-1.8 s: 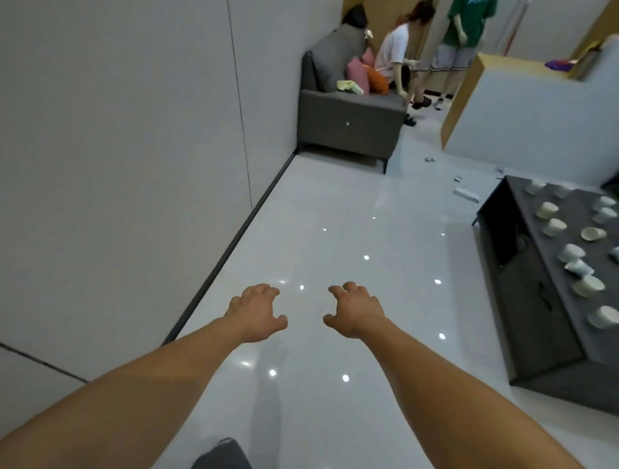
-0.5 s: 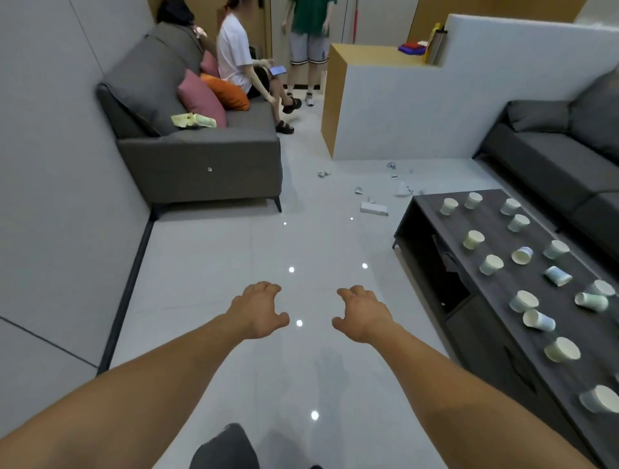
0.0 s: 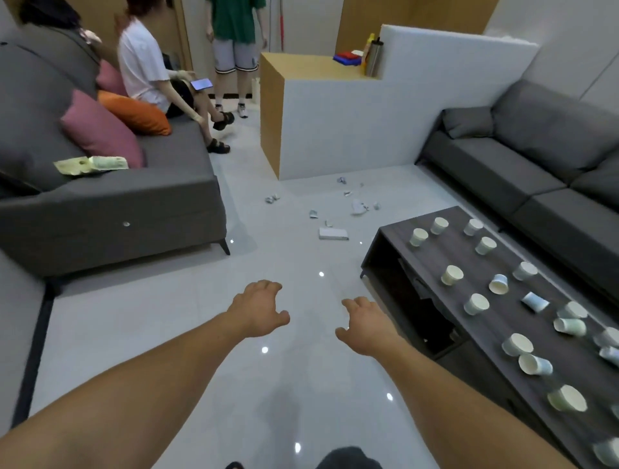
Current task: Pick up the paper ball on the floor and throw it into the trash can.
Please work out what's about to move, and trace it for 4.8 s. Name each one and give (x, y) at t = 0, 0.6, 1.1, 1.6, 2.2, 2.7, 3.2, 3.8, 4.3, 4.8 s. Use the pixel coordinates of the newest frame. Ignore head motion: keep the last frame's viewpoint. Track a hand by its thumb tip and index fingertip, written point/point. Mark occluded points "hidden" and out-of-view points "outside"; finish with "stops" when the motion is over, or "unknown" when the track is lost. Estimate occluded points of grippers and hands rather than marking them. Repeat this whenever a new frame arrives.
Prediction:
white cardboard box: (334, 233) (334, 233) (334, 233) (334, 233) (334, 233) (331, 233) (313, 214) (314, 206) (307, 152) (288, 150)
small crushed white and blue paper cup: (327, 223) (327, 223) (327, 223) (327, 223) (327, 223) (327, 223) (327, 223) (330, 208) (318, 153) (297, 144)
left hand: (287, 312)/(278, 283) (335, 195)/(328, 183) (339, 156)/(335, 150) (340, 152)/(335, 150) (333, 204)/(329, 204) (326, 226)/(323, 225) (310, 215)/(307, 214) (310, 206)/(307, 204) (304, 154)/(298, 152) (293, 154)/(282, 154)
right hand: (337, 328)/(344, 300) (368, 202)/(372, 190) (360, 163)/(365, 156) (358, 160)/(360, 156) (343, 214)/(346, 207) (340, 237)/(339, 232) (332, 221)/(331, 212) (330, 210)/(330, 206) (319, 153)/(316, 150) (300, 144)/(290, 141)

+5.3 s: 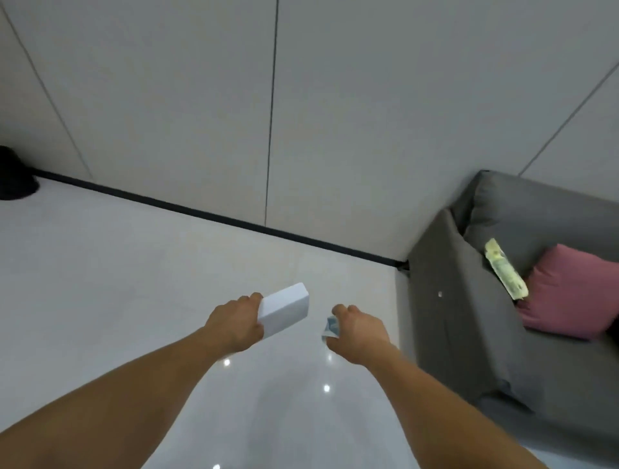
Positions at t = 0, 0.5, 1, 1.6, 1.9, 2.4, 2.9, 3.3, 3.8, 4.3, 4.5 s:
white cardboard box: (282, 309) (109, 240) (3, 187) outside outside outside outside outside outside outside outside
small crushed white and blue paper cup: (332, 328) (177, 239) (69, 179) outside outside outside outside outside outside hidden hidden
left hand: (261, 323)/(259, 301) (92, 258)/(83, 245) outside outside outside outside outside outside outside outside outside
right hand: (326, 334)/(333, 311) (171, 244)/(178, 228) (64, 181)/(67, 171) outside outside outside outside outside outside outside outside

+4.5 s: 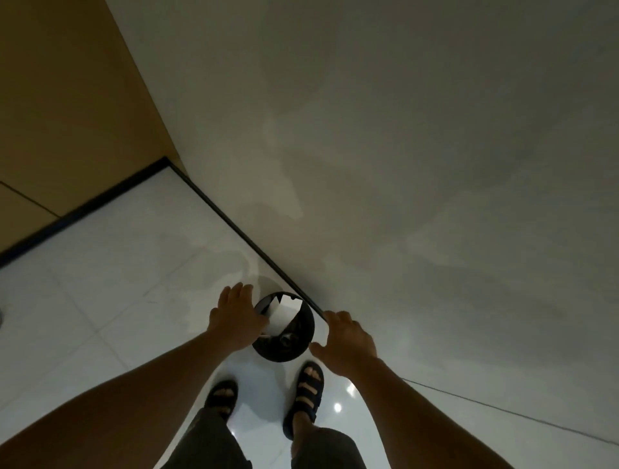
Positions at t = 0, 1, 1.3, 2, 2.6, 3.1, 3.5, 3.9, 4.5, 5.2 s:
left hand: (265, 313)/(247, 280) outside unknown
right hand: (309, 342)/(324, 309) outside unknown

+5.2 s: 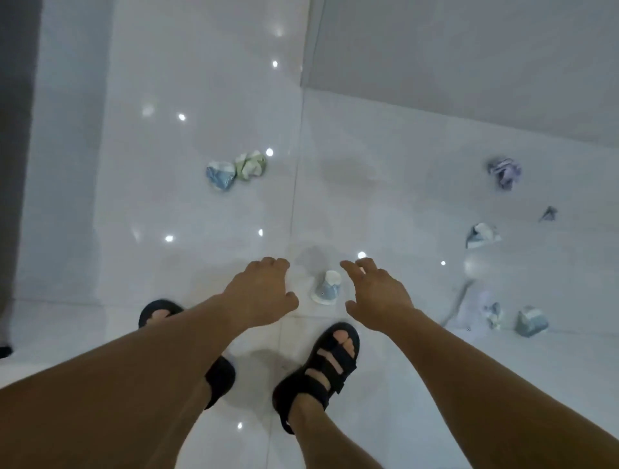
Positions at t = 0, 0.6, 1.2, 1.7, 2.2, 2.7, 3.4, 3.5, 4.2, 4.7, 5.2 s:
flattened blue and white paper cup: (328, 287) (275, 274) (158, 228) (159, 235) outside hidden hidden hidden hidden hidden hidden
crumpled blue paper cup ball: (221, 175) (221, 175) (221, 175) (209, 201) outside hidden hidden hidden hidden hidden hidden
left hand: (294, 291)/(286, 258) (266, 283)/(260, 252) (147, 231)/(142, 213) (151, 242)/(145, 235) unknown
right hand: (349, 298)/(343, 257) (282, 291)/(277, 266) (205, 192)/(190, 155) (204, 209)/(190, 187) outside unknown

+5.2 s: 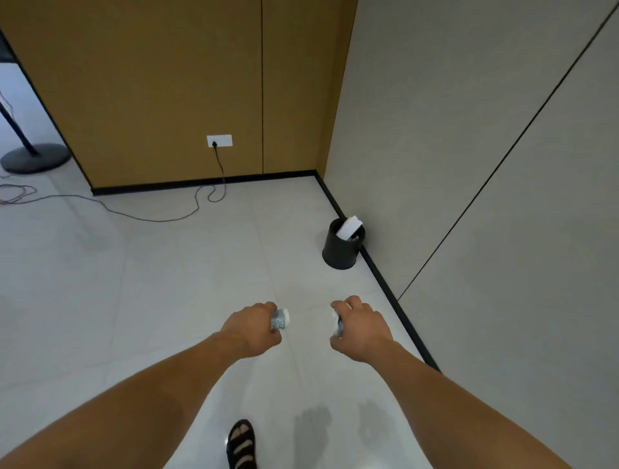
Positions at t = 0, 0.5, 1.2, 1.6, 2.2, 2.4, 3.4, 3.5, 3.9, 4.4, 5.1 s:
flattened blue and white paper cup: (280, 319) (317, 201) (348, 165) (351, 192) hidden hidden hidden hidden hidden hidden hidden
crumpled blue paper cup ball: (339, 326) (343, 216) (363, 176) (358, 202) hidden hidden hidden hidden hidden hidden hidden
left hand: (277, 329)/(275, 312) (315, 207)/(313, 199) (347, 167)/(347, 165) (351, 193)/(349, 193) (348, 209)/(350, 204) (360, 182)/(363, 179) (408, 219)/(441, 224) (407, 244)/(443, 254) (425, 389)/(477, 432) outside unknown
right hand: (333, 336)/(332, 303) (338, 219)/(341, 202) (358, 176)/(362, 170) (353, 201)/(359, 198) (355, 215)/(362, 214) (363, 191)/(373, 190) (391, 234)/(420, 254) (384, 264)/(412, 291) (375, 408)/outside outside unknown

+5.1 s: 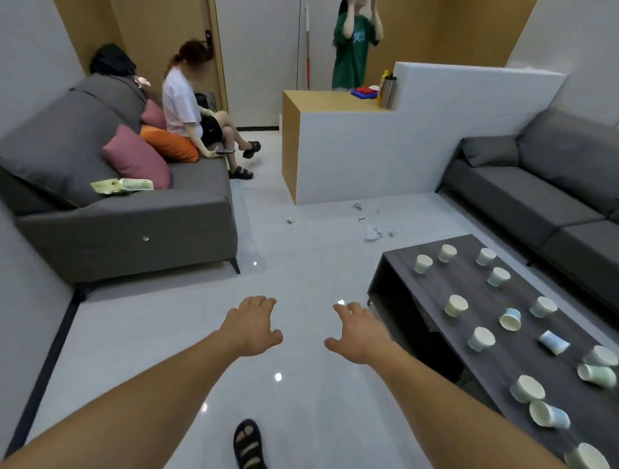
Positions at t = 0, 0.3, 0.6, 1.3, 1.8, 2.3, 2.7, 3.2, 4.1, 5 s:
crumpled green and white paper cup ball: (290, 220) (290, 220) (290, 220) (290, 220) (290, 220) (290, 220) (291, 221) (304, 200) (354, 191) (368, 222)
left hand: (280, 330)/(272, 296) (284, 240)/(279, 220) (297, 203)/(293, 190) (303, 155)/(299, 151) (296, 153)/(293, 152) (292, 189)/(291, 189) (287, 213)/(286, 212) (304, 195)/(304, 198) (356, 189)/(353, 186) (368, 221)/(367, 217)
right hand: (326, 338)/(337, 302) (322, 255)/(332, 235) (326, 216)/(335, 203) (321, 165)/(326, 159) (311, 158)/(316, 157) (302, 193)/(307, 192) (289, 220)/(294, 218) (301, 199)/(307, 197) (364, 198)/(375, 200) (370, 234)/(371, 234)

